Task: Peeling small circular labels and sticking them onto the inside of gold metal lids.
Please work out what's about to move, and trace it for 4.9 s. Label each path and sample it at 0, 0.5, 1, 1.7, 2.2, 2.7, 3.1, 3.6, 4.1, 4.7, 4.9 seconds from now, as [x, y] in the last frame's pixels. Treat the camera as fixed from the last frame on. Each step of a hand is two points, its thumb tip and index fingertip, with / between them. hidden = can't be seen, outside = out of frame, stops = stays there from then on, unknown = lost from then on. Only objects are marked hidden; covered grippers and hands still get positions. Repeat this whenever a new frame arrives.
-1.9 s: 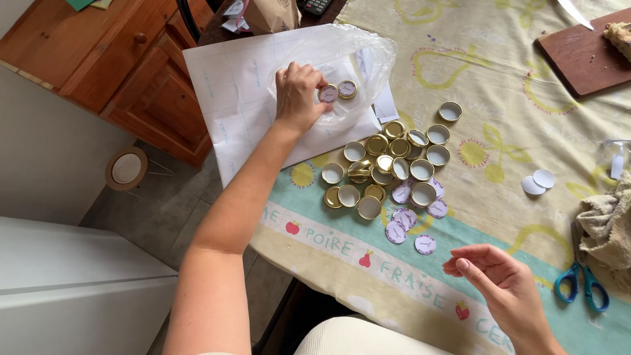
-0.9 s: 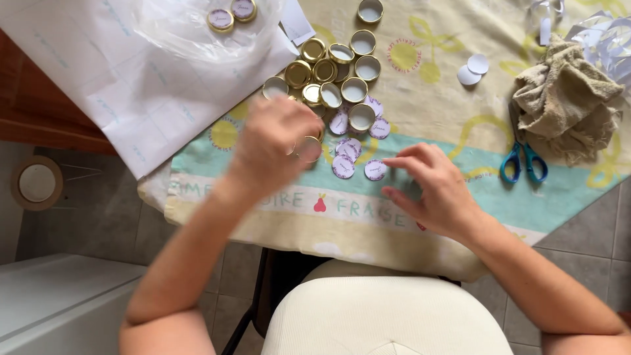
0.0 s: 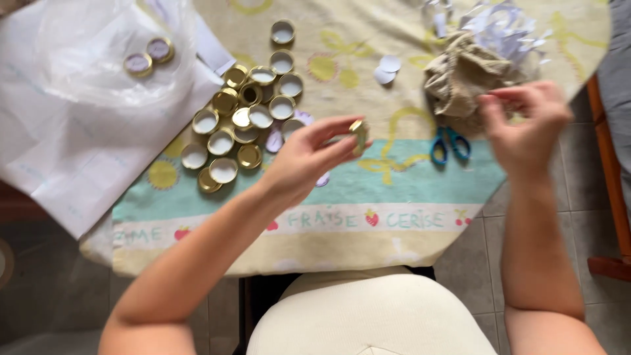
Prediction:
gold metal lid: [359, 136] [439, 65] [462, 54] [362, 184] [344, 213] stops
round purple-edged label: [322, 178] [322, 178] hidden hidden [319, 178] [333, 166] [318, 150] [325, 156] [318, 148] [325, 165] [327, 158]
beige rag: [467, 81] [478, 79] [487, 61] [472, 82] stops
left hand: [355, 140]/[361, 116] [448, 62]/[446, 50] [475, 50]/[472, 45] [344, 187]/[362, 164] [299, 117]/[307, 117] [322, 168]/[337, 148] [313, 149]/[316, 138] [312, 157]/[319, 145] [306, 143]/[315, 137] [331, 168]/[331, 161] [322, 158]/[332, 157]
right hand: [486, 97]/[492, 92] [509, 89]/[510, 86] [479, 102]/[479, 45] [353, 208]/[361, 171] [315, 189]/[321, 167] [334, 155]/[328, 141] [329, 145]/[336, 139] [331, 144]/[331, 144] [335, 135]/[334, 140] [326, 156]/[328, 151] [321, 153]/[320, 139]

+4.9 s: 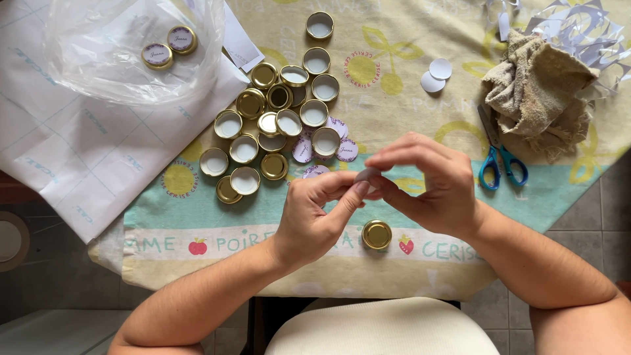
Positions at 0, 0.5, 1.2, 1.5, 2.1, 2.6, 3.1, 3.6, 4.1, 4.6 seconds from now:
round purple-edged label: [367, 177] [365, 170] [365, 173] [380, 198] [368, 179] [372, 182] stops
left hand: [367, 184]/[379, 182] [357, 176]/[375, 168] [356, 179]/[374, 169] [365, 204]/[386, 186] [357, 186]/[368, 170] [365, 194]/[376, 177] stops
right hand: [367, 177]/[370, 163] [391, 163]/[382, 160] [371, 171]/[376, 158] [377, 190]/[386, 193] [376, 174]/[382, 164] [385, 179]/[381, 189] stops

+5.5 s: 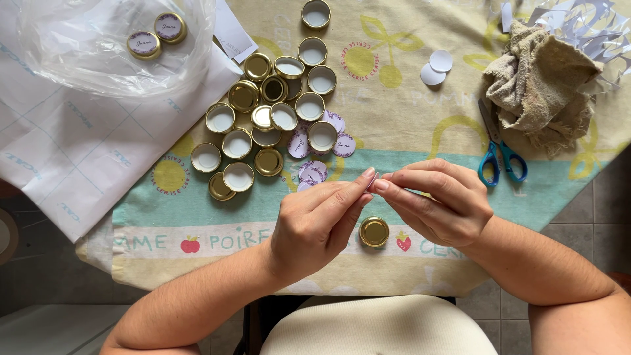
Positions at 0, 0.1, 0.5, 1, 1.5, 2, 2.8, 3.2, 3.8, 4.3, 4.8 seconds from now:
round purple-edged label: [372, 180] [371, 180] [371, 181] [372, 181] [372, 180] [412, 204] [414, 167] [416, 168] stops
left hand: [365, 195]/[377, 174] [365, 194]/[378, 175] [365, 194]/[378, 175] [365, 194]/[378, 175] [365, 196]/[378, 176] [398, 226]/[414, 195] [394, 181]/[407, 154] [389, 194]/[411, 158] [397, 205]/[416, 165] [396, 209]/[415, 165] [399, 213]/[415, 164]
right hand: [387, 180]/[380, 186] [387, 181]/[380, 187] [385, 179]/[380, 186] [385, 178]/[379, 186] [385, 178]/[380, 186] [425, 217]/[430, 203] [430, 172]/[426, 166] [434, 182]/[435, 172] [435, 192]/[433, 182] [435, 191]/[433, 181] [431, 189]/[429, 176]

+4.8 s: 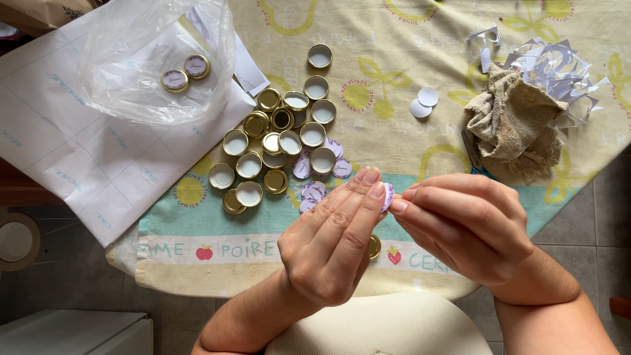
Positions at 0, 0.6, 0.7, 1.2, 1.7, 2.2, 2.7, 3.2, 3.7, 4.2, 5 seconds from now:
gold metal lid: [374, 247] [374, 247] [374, 247] [374, 247] [374, 247] [374, 247] [374, 247] [374, 247] [374, 247] [365, 243] [372, 216]
round purple-edged label: [385, 196] [384, 181] [385, 182] [387, 182] [385, 180] [379, 176] [360, 173] [378, 184] [404, 171] [410, 199] [375, 218]
white round backing paper: hidden hidden hidden hidden hidden [383, 180] [441, 83] [422, 96] stops
left hand: [368, 227]/[382, 191] [363, 220]/[384, 187] [362, 220]/[386, 188] [372, 218]/[387, 189] [389, 204]/[382, 186] [373, 190]/[374, 190] [340, 172]/[339, 176] [363, 186]/[367, 189] [359, 245]/[359, 221] [367, 253]/[362, 212] [362, 215]/[366, 215]
right hand: [401, 210]/[397, 200] [400, 198]/[392, 187] [401, 199]/[393, 189] [397, 195]/[393, 188] [395, 185]/[395, 190] [384, 181]/[387, 187] [452, 84]/[452, 87] [385, 175]/[386, 168] [420, 178]/[422, 175] [422, 215]/[422, 204] [385, 217]/[386, 222]

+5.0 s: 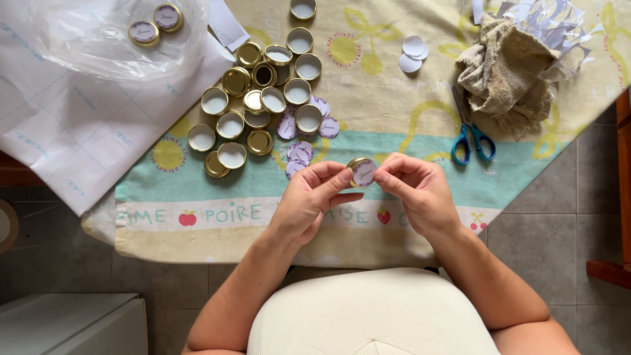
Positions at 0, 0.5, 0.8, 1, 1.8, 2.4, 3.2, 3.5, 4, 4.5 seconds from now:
gold metal lid: [361, 171] [360, 167] [359, 168] [358, 168] [359, 169] [362, 169] [348, 165] [350, 169] [351, 171] [360, 183]
round purple-edged label: [364, 174] [362, 170] [361, 171] [361, 171] [361, 173] [364, 173] [351, 164] [352, 169] [353, 172] [362, 187]
left hand: [350, 170]/[355, 171] [349, 170]/[354, 169] [356, 182]/[353, 169] [357, 183]/[352, 170] [357, 183]/[354, 172] [364, 186]/[360, 174] [336, 167]/[341, 170] [336, 169]/[341, 171] [335, 175]/[339, 176] [352, 190]/[355, 182]
right hand: [374, 173]/[376, 177] [372, 172]/[374, 176] [371, 171]/[373, 176] [371, 171]/[373, 176] [369, 173]/[372, 178] [369, 171]/[376, 175] [360, 190]/[352, 167] [383, 174]/[383, 149] [348, 214]/[345, 184] [351, 187]/[354, 170]

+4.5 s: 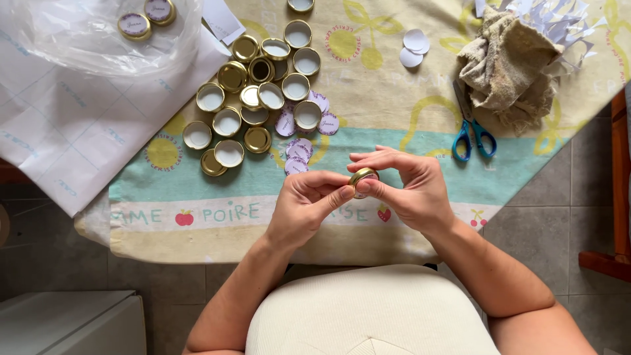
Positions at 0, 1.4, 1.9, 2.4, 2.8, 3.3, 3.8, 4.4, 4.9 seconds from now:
gold metal lid: [364, 181] [359, 177] [361, 181] [360, 178] [357, 180] [361, 179] [349, 172] stops
round purple-edged label: [365, 185] [361, 179] [363, 182] [363, 179] [358, 181] [364, 180] [349, 172] stops
left hand: [355, 189]/[358, 180] [349, 182]/[351, 175] [350, 183]/[352, 178] [347, 180]/[349, 180] [343, 180]/[347, 177] [349, 181]/[350, 178] [334, 170]/[339, 172] [337, 169]/[341, 168] [336, 174]/[337, 170]
right hand: [354, 186]/[357, 168] [358, 185]/[357, 169] [364, 173]/[362, 175] [350, 184]/[353, 171] [365, 171]/[357, 170] [351, 184]/[355, 173] [374, 170]/[355, 157] [347, 187]/[358, 160] [346, 188]/[352, 160]

